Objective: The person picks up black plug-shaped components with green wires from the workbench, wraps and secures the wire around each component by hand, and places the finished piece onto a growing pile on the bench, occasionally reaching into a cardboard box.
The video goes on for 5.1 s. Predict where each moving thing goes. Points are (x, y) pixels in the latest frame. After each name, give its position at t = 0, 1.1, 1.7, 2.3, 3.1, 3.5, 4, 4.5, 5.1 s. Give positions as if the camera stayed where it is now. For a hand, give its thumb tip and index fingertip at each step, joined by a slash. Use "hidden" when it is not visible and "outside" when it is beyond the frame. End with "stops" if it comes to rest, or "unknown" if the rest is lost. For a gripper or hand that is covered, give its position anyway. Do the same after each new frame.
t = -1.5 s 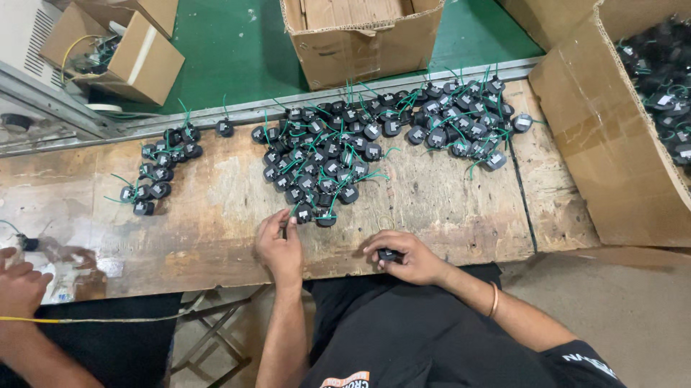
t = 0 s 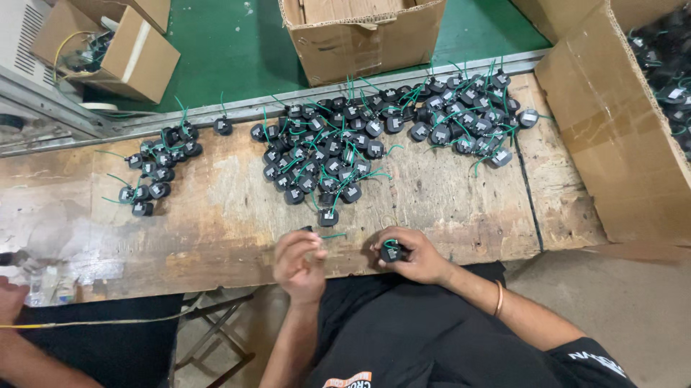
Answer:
bunch of black components with green wires: (392, 252) (392, 250) (391, 256) (385, 252) (393, 259) (410, 252) (403, 262) (395, 268) (412, 239)
black component with green wire: (308, 234) (272, 234) (381, 258) (381, 252) (393, 261) (414, 253) (404, 263) (398, 270) (424, 240)
black component with green wire: (327, 217) (327, 217) (327, 217) (327, 217) (327, 217) (308, 229) (340, 246) (379, 267) (408, 235)
left hand: (327, 248)/(318, 246) (285, 233)/(277, 224) (381, 250)/(374, 245) (374, 259)/(365, 252) (333, 222)/(322, 210) (307, 224)/(294, 219) (390, 252)/(401, 245) (384, 258)/(365, 256) (320, 212)/(318, 196)
right hand: (382, 264)/(378, 247) (383, 256)/(373, 253) (379, 275)/(373, 248) (377, 272)/(373, 245) (388, 279)/(385, 255) (388, 267)/(399, 254) (379, 276)/(379, 238) (376, 280)/(373, 261) (410, 253)/(397, 236)

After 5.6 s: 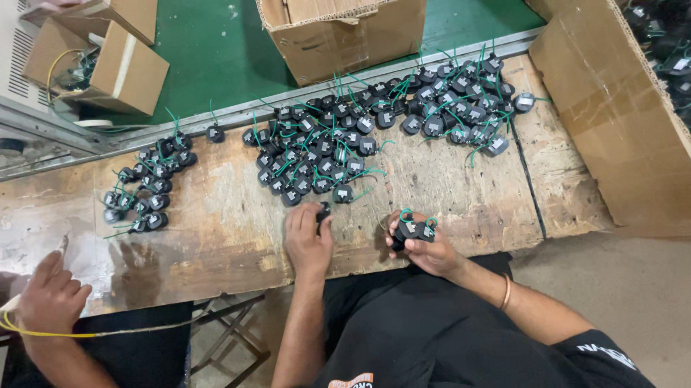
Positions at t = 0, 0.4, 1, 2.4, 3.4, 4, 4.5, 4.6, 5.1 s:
black component with green wire: (323, 213) (342, 220) hidden hidden hidden hidden hidden hidden hidden
black component with green wire: (290, 197) (290, 197) (290, 197) (302, 200) (317, 221) (393, 245) (391, 251) (391, 252) (395, 247)
black component with green wire: (302, 185) (302, 185) (302, 185) (302, 185) (302, 185) (302, 185) (302, 185) (302, 185) (289, 210)
left hand: (328, 218)/(319, 209) (345, 230)/(338, 222) (402, 236)/(402, 218) (317, 204)/(300, 207) (333, 218)/(318, 208) (394, 233)/(392, 229) (399, 243)/(378, 241) (393, 248)/(373, 242) (304, 204)/(296, 200)
right hand: (411, 247)/(396, 230) (411, 238)/(398, 214) (415, 240)/(405, 212) (426, 231)/(410, 215) (425, 226)/(408, 208) (408, 245)/(403, 212) (403, 254)/(401, 225) (407, 252)/(402, 224) (409, 239)/(397, 208)

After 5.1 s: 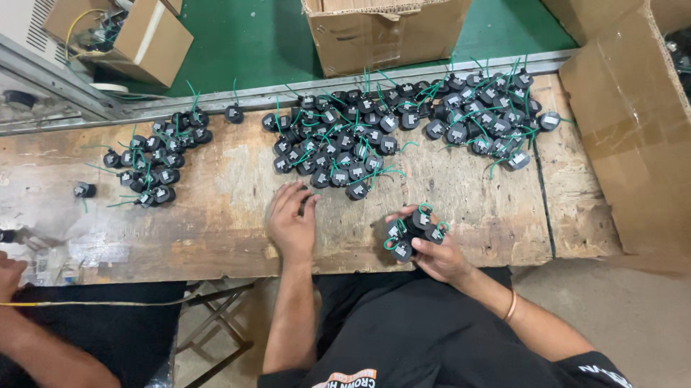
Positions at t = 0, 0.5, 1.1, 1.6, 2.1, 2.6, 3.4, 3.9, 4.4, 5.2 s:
bunch of black components with green wires: (413, 234) (410, 239) (410, 239) (408, 239) (474, 203) hidden hidden hidden hidden hidden
bunch of black components with green wires: (320, 179) (320, 179) (320, 179) (320, 179) (320, 179) (322, 181) (374, 243) (394, 238) (403, 242) (402, 239)
black component with green wire: (339, 177) (339, 177) (339, 177) (339, 177) (339, 177) (339, 177) (339, 177) (339, 177) (339, 177) (320, 205)
left hand: (312, 197)/(306, 192) (392, 238)/(395, 230) (404, 243)/(390, 243) (399, 250)/(387, 242) (320, 198)/(294, 177) (341, 200)/(320, 175) (374, 230)/(370, 224) (387, 245)/(381, 237) (329, 202)/(323, 198) (333, 196)/(326, 191)
right hand: (415, 244)/(406, 212) (409, 253)/(396, 210) (395, 259)/(393, 216) (395, 264)/(388, 223) (469, 227)/(471, 173) outside (392, 253)/(388, 219) (392, 250)/(387, 231) (387, 253)/(391, 237) (389, 246)/(386, 234)

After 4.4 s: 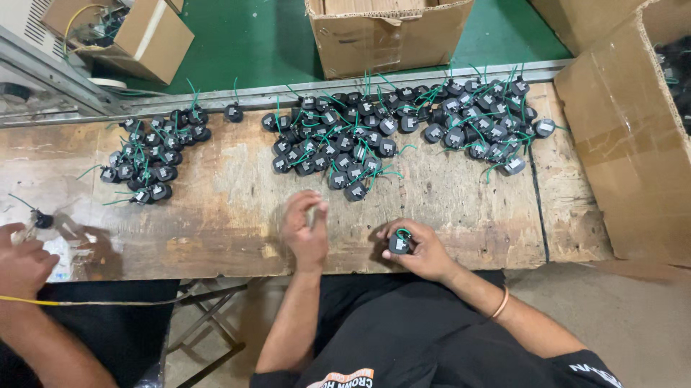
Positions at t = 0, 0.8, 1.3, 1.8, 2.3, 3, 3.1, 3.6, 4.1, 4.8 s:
black component with green wire: (338, 180) (318, 206) (393, 247) (391, 247) hidden hidden hidden hidden hidden hidden
black component with green wire: (355, 191) (355, 191) (355, 191) (355, 191) (351, 217) (399, 250) (398, 247) (409, 248) stops
black component with green wire: (282, 164) (282, 164) (282, 164) (282, 164) (282, 164) (282, 164) (282, 164) (282, 164) (301, 192) (393, 243)
left hand: (326, 203)/(321, 199) (330, 197)/(323, 192) (394, 235)/(391, 226) (389, 236)/(377, 233) (361, 210)/(352, 202) (389, 247)/(394, 236) (389, 253)/(389, 243) (311, 187)/(301, 179) (294, 185)/(289, 177) (387, 247)/(387, 237)
right hand: (382, 255)/(387, 239) (386, 248)/(382, 236) (387, 255)/(383, 224) (385, 257)/(383, 236) (388, 250)/(379, 238) (391, 265)/(388, 242) (389, 260)/(389, 239) (383, 260)/(397, 246) (381, 262)/(394, 246) (386, 261)/(387, 235)

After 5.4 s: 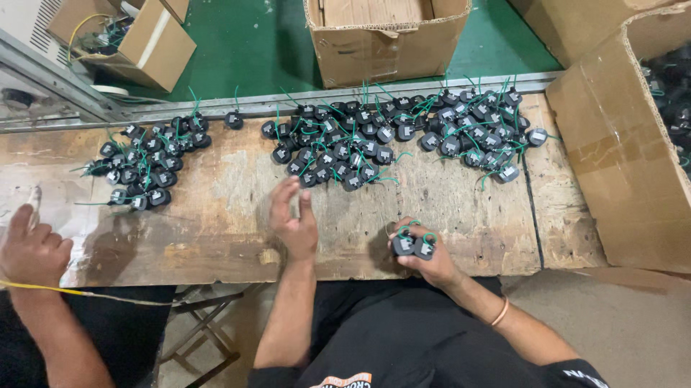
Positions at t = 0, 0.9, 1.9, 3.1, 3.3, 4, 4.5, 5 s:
bunch of black components with green wires: (413, 246) (409, 236) (405, 241) (409, 235) (409, 236) (408, 233) (399, 241) (398, 237)
black component with green wire: (296, 167) (296, 213) (394, 248) hidden hidden hidden hidden hidden
black component with green wire: (308, 178) (308, 178) (308, 178) (395, 246) (397, 247) (400, 242) (391, 256) hidden
black component with green wire: hidden (307, 157) (307, 157) (307, 157) (307, 157) (307, 157) (313, 198) (384, 246)
left hand: (315, 192)/(303, 179) (279, 197)/(281, 188) (387, 237)/(375, 233) (395, 238)/(392, 231) (390, 232)/(392, 223) (358, 218)/(348, 211) (321, 192)/(308, 175) (385, 237)/(376, 198)
right hand: (398, 264)/(392, 242) (411, 243)/(398, 220) (383, 260)/(390, 227) (403, 249)/(401, 218) (402, 251)/(401, 220) (407, 249)/(407, 217) (398, 256)/(395, 221) (396, 254)/(391, 210)

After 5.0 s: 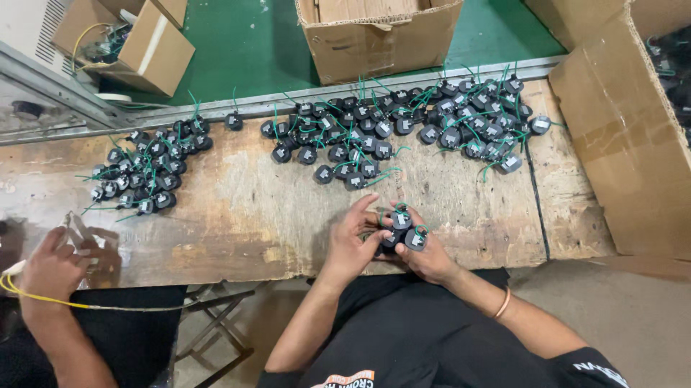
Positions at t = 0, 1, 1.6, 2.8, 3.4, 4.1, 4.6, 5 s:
bunch of black components with green wires: (402, 232) (405, 233) (405, 237) (395, 233) (407, 231) (403, 231) (400, 236) (480, 225)
black component with green wire: (323, 175) (323, 175) (323, 175) (352, 226) hidden hidden hidden hidden
black component with green wire: hidden hidden hidden hidden hidden (297, 246) (317, 246) (330, 246)
left hand: (389, 232)/(378, 193) (394, 242)/(394, 233) (396, 239)/(390, 240) (344, 219)/(341, 212) (400, 253)/(402, 241) (387, 252)/(391, 249) (327, 242)/(327, 227) (336, 238)/(328, 217)
right hand: (400, 249)/(394, 204) (393, 257)/(395, 215) (392, 262)/(394, 219) (405, 257)/(392, 204) (407, 254)/(395, 211) (405, 257)/(393, 211) (416, 255)/(399, 210) (490, 244)/(486, 190)

